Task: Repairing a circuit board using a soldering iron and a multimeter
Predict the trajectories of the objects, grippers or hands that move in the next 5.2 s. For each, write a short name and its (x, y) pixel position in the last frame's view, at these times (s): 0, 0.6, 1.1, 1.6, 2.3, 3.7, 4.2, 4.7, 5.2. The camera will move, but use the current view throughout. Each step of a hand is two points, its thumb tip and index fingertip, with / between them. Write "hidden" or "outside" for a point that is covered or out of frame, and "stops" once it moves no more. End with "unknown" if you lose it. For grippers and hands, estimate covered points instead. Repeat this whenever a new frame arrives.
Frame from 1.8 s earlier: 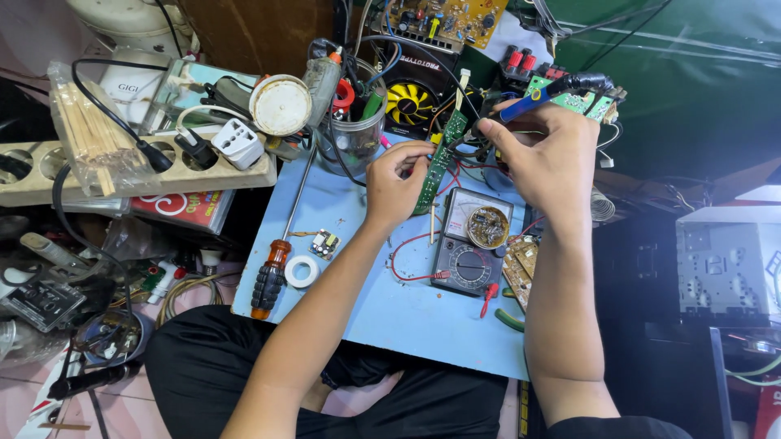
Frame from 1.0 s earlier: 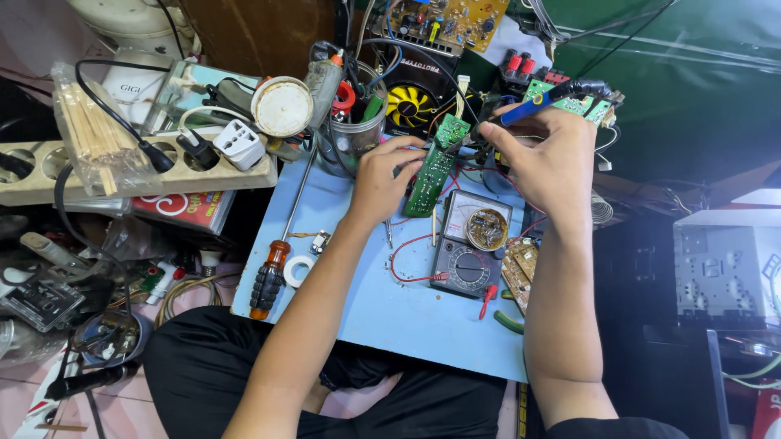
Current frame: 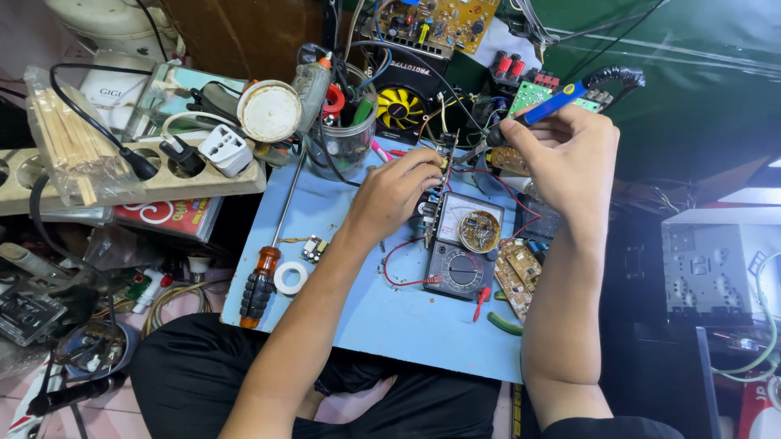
blue soldering iron: (541, 111) (559, 107) (577, 102) (563, 103) (527, 110) (491, 114) (490, 115) stops
long narrow green circuit board: (442, 187) (442, 183) (451, 191) (438, 173) (427, 188) (422, 188) stops
left hand: (434, 176)/(436, 177) (436, 169)/(442, 166) (442, 176)/(445, 168) (425, 159)/(427, 157) (425, 166)/(421, 171) (423, 167)/(412, 176) (422, 170)/(413, 176) (413, 171)/(410, 177) (412, 170)/(411, 175)
right hand: (505, 123)/(519, 114) (521, 111)/(540, 103) (542, 103)/(552, 107) (531, 104)/(538, 105) (492, 121)/(506, 115) (457, 128)/(471, 116) stops

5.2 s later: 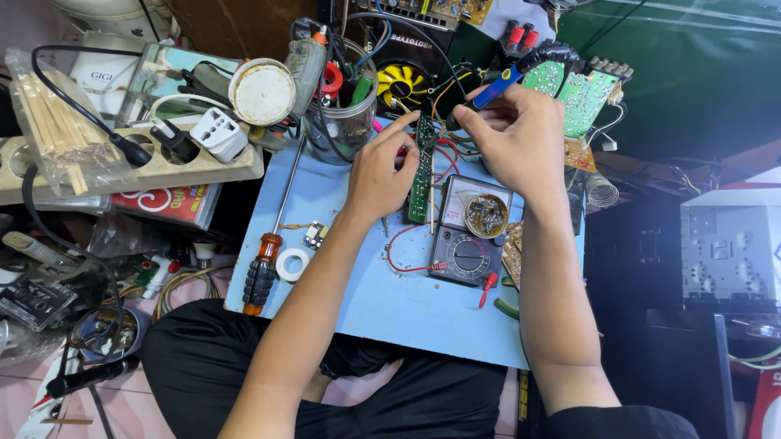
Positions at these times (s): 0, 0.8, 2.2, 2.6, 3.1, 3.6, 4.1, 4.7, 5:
right hand: (460, 112)/(471, 98) (468, 114)/(473, 90) (460, 117)/(474, 93) (470, 105)/(491, 84) stops

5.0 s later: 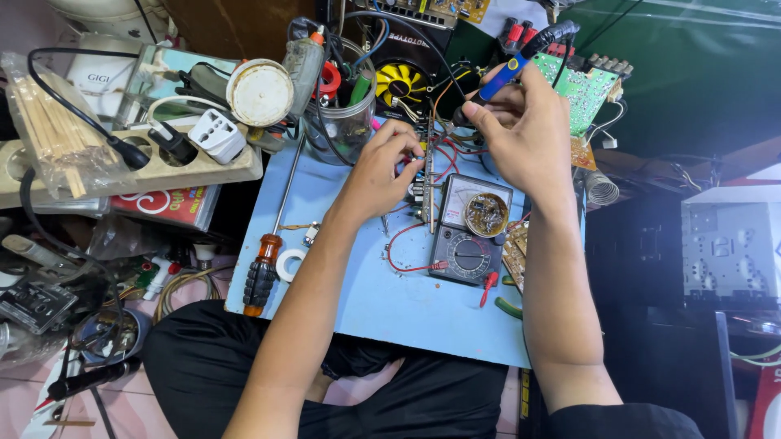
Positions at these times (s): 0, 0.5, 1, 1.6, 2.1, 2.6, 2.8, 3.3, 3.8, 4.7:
blue soldering iron: (498, 82) (495, 84) (498, 82) (499, 80) (502, 78) (506, 76) (506, 77) (513, 76) (511, 76) (504, 76)
left hand: (420, 161)/(419, 159) (448, 197)/(425, 121) (439, 259)/(430, 123) (444, 252)/(433, 115) (448, 244)/(433, 116) (456, 235)/(436, 115) (459, 234)/(438, 114) (464, 231)/(439, 117) (463, 226)/(442, 126) (457, 227)/(430, 124)
right hand: (467, 104)/(485, 86) (466, 107)/(485, 91) (467, 105)/(490, 89) (469, 102)/(490, 86) (471, 101)/(493, 87) (474, 96)/(496, 86) (475, 96)/(498, 88) (483, 96)/(504, 85) (480, 97)/(501, 85) (472, 97)/(502, 94)

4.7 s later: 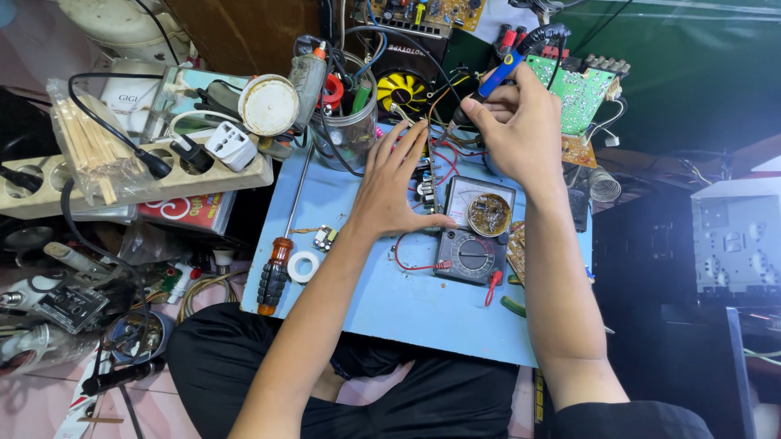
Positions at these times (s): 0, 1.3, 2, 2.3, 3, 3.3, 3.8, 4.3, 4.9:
right hand: (465, 100)/(493, 96) (470, 94)/(508, 105) (468, 94)/(513, 106) (467, 96)/(511, 105) (469, 96)/(497, 98) (470, 94)/(495, 96) (469, 95)/(500, 101) stops

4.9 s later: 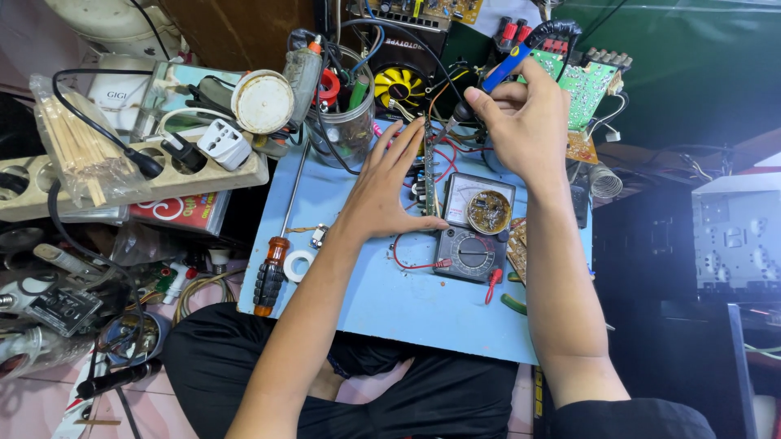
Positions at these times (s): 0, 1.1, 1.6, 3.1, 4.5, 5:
blue soldering iron: (499, 74) (493, 85) (495, 88) (497, 98) (498, 85) (500, 91)
right hand: (469, 89)/(504, 100) (463, 109)/(484, 87) (462, 114)/(486, 95) (469, 122)/(480, 100) (466, 109)/(489, 92) (464, 113)/(489, 103)

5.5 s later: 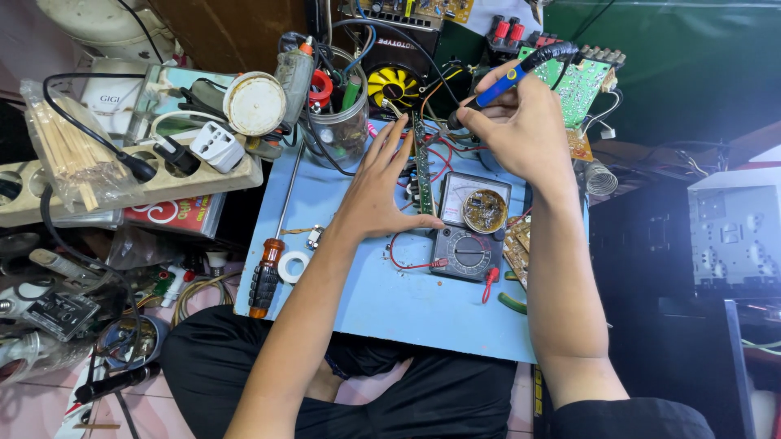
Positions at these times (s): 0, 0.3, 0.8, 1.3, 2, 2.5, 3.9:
blue soldering iron: (494, 91) (492, 88) (493, 90) (498, 88) (494, 77) (489, 75) (497, 88)
right hand: (461, 112)/(482, 94) (453, 109)/(479, 97) (452, 110)/(478, 107) (452, 107)/(487, 120) (455, 98)/(479, 90) (454, 98)/(479, 85) (462, 109)/(478, 99)

